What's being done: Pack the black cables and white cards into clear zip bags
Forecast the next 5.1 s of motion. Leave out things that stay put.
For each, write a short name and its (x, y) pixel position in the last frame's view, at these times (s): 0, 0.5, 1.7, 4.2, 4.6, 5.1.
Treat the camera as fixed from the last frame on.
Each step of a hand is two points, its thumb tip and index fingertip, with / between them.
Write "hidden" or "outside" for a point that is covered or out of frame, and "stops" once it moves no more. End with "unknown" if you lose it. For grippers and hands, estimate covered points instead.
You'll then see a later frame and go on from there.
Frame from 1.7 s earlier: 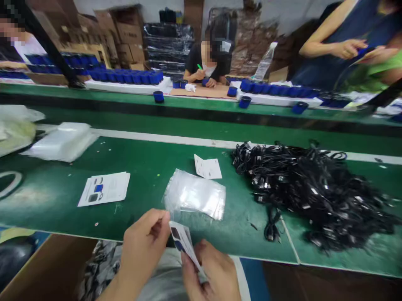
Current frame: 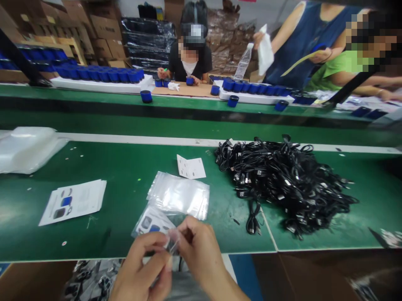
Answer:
clear zip bag: (155, 227) (157, 218) (165, 235) hidden hidden hidden
folded white instruction card: (154, 225) (154, 215) (162, 234) hidden hidden hidden
coiled black cable: (253, 217) (245, 215) (167, 236) hidden hidden hidden
clear zip bag: hidden hidden hidden (178, 197) (158, 227) (159, 231)
left hand: (160, 259)/(170, 263) (170, 232)/(172, 243) (171, 259)/(179, 271) (125, 275)/(140, 239) (157, 219)/(164, 216) (157, 248)/(161, 236)
right hand: (172, 229)/(173, 240) (242, 217)/(248, 216) (177, 232)/(180, 226) (182, 223)/(171, 218) (182, 232)/(181, 218) (171, 237)/(174, 250)

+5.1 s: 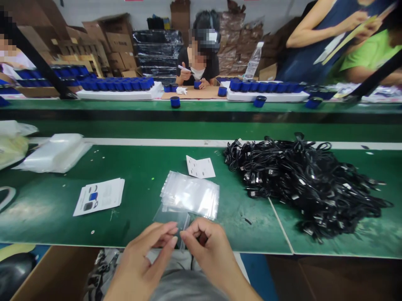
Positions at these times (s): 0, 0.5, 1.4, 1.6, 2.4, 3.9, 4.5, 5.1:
clear zip bag: (173, 225) (176, 222) (164, 225) (163, 225) (164, 225) (159, 202) (160, 208) (165, 222)
folded white instruction card: (200, 167) (200, 167) (200, 167) (194, 166) (203, 167) (175, 246) (184, 237) (165, 221)
left hand: (171, 240)/(175, 230) (177, 238)/(178, 255) (164, 235)/(160, 249) (164, 234)/(159, 247) (165, 232)/(159, 246) (154, 221)/(157, 226) (170, 231)/(173, 237) (174, 245)/(180, 248)
right hand: (183, 231)/(186, 243) (179, 244)/(185, 254) (187, 208)/(188, 217) (185, 158)/(195, 157) (190, 157)/(196, 164) (178, 247)/(172, 252) (187, 249)/(184, 256) (182, 233)/(182, 227)

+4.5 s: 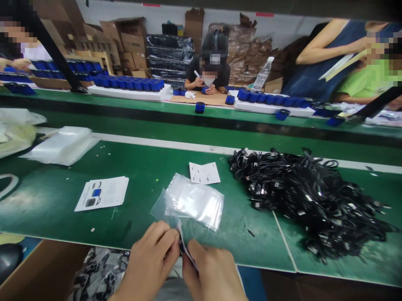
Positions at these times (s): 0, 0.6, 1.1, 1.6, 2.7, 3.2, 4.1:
clear zip bag: (165, 211) (169, 226) (170, 220) (172, 221) (171, 224) (180, 246) (189, 255)
folded white instruction card: (186, 243) (170, 224) (170, 216) (171, 217) (169, 219) (176, 232) (193, 262)
coiled black cable: hidden hidden hidden (259, 188) (182, 234) (178, 240) (181, 262)
left hand: (174, 236)/(177, 243) (178, 251)/(184, 255) (179, 239)/(179, 244) (183, 232)/(180, 247) (172, 242)/(177, 250) (185, 259)/(186, 257) (181, 233)/(182, 239)
right hand: (190, 256)/(187, 264) (186, 239)/(186, 233) (262, 179)/(254, 168) (256, 182)/(248, 177) (188, 239)/(179, 225) (189, 243)/(188, 253) (202, 233)/(201, 242)

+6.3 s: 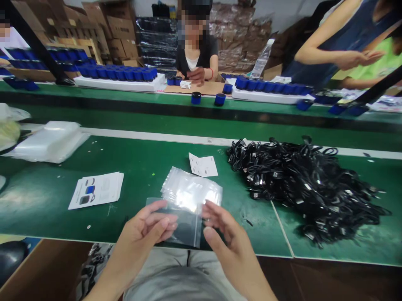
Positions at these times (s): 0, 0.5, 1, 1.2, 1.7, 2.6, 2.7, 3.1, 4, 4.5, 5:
clear zip bag: (175, 223) (167, 221) (174, 219) (174, 219) (174, 222) (156, 222) (166, 224) (164, 223) (158, 222) (153, 232) (148, 231)
folded white instruction card: (203, 165) (203, 165) (203, 165) (203, 165) (203, 165) (203, 165) (203, 165) (195, 162) (197, 238) (199, 226) (189, 226)
left hand: (172, 215)/(166, 202) (170, 234)/(173, 230) (180, 232)/(183, 241) (182, 233)/(182, 249) (177, 236)/(174, 254) (174, 231)/(168, 247) (172, 233)/(165, 248) (177, 223)/(174, 241) (177, 224)/(174, 239) (177, 223)/(170, 237) (169, 223)/(167, 236)
right hand: (204, 229)/(204, 202) (184, 234)/(184, 241) (179, 238)/(182, 246) (180, 241)/(182, 246) (179, 247)/(181, 254) (187, 230)/(183, 241) (192, 218)/(189, 227) (201, 170)/(198, 171) (203, 248)/(196, 251) (202, 232)/(201, 240) (192, 236)/(190, 233)

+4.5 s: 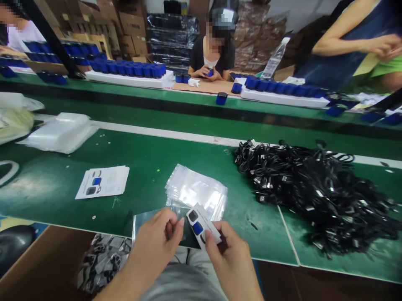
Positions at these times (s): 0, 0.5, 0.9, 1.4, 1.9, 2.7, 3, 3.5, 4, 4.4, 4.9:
clear zip bag: (157, 227) (151, 225) (153, 210) (156, 193) (163, 195) (179, 203) (179, 202) (183, 219) (192, 223) (182, 213) (172, 218)
folded white instruction card: (202, 225) (192, 224) (191, 233) (179, 233) (183, 235) (195, 261) (195, 259) (213, 238) (201, 235) (184, 217) (166, 213)
left hand: (180, 220)/(173, 233) (172, 219)/(170, 232) (168, 212)/(166, 223) (156, 206)/(154, 213) (161, 209)/(160, 220) (183, 217)/(183, 226) (183, 220)/(182, 231) (177, 229)/(174, 245) (189, 234)/(188, 252) (185, 243)/(189, 250) (185, 223)/(186, 232)
right hand: (206, 231)/(204, 239) (195, 234)/(193, 231) (193, 236)/(195, 248) (174, 241)/(173, 238) (165, 243)/(171, 237) (193, 259)/(184, 247) (190, 257)/(185, 259) (214, 230)/(204, 225) (202, 240)/(198, 246) (199, 238)/(200, 231) (260, 186)/(253, 179)

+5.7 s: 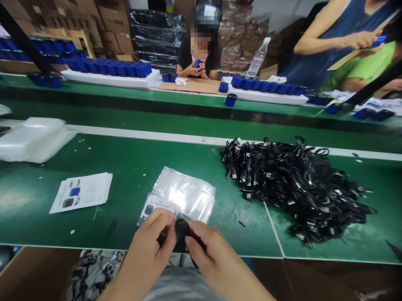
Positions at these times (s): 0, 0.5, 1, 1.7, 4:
clear zip bag: (158, 213) (161, 214) (172, 219) (167, 245) hidden
folded white instruction card: (156, 211) (158, 210) (170, 219) (167, 249) hidden
coiled black cable: (183, 234) (180, 232) (174, 218) (160, 251) hidden
left hand: (171, 224)/(174, 232) (169, 237)/(173, 244) (173, 244)/(179, 251) (171, 228)/(172, 232) (21, 271)/(50, 249)
right hand: (189, 239)/(176, 235) (184, 256)/(173, 236) (184, 229)/(186, 222) (186, 237)/(186, 230) (192, 193)/(160, 181)

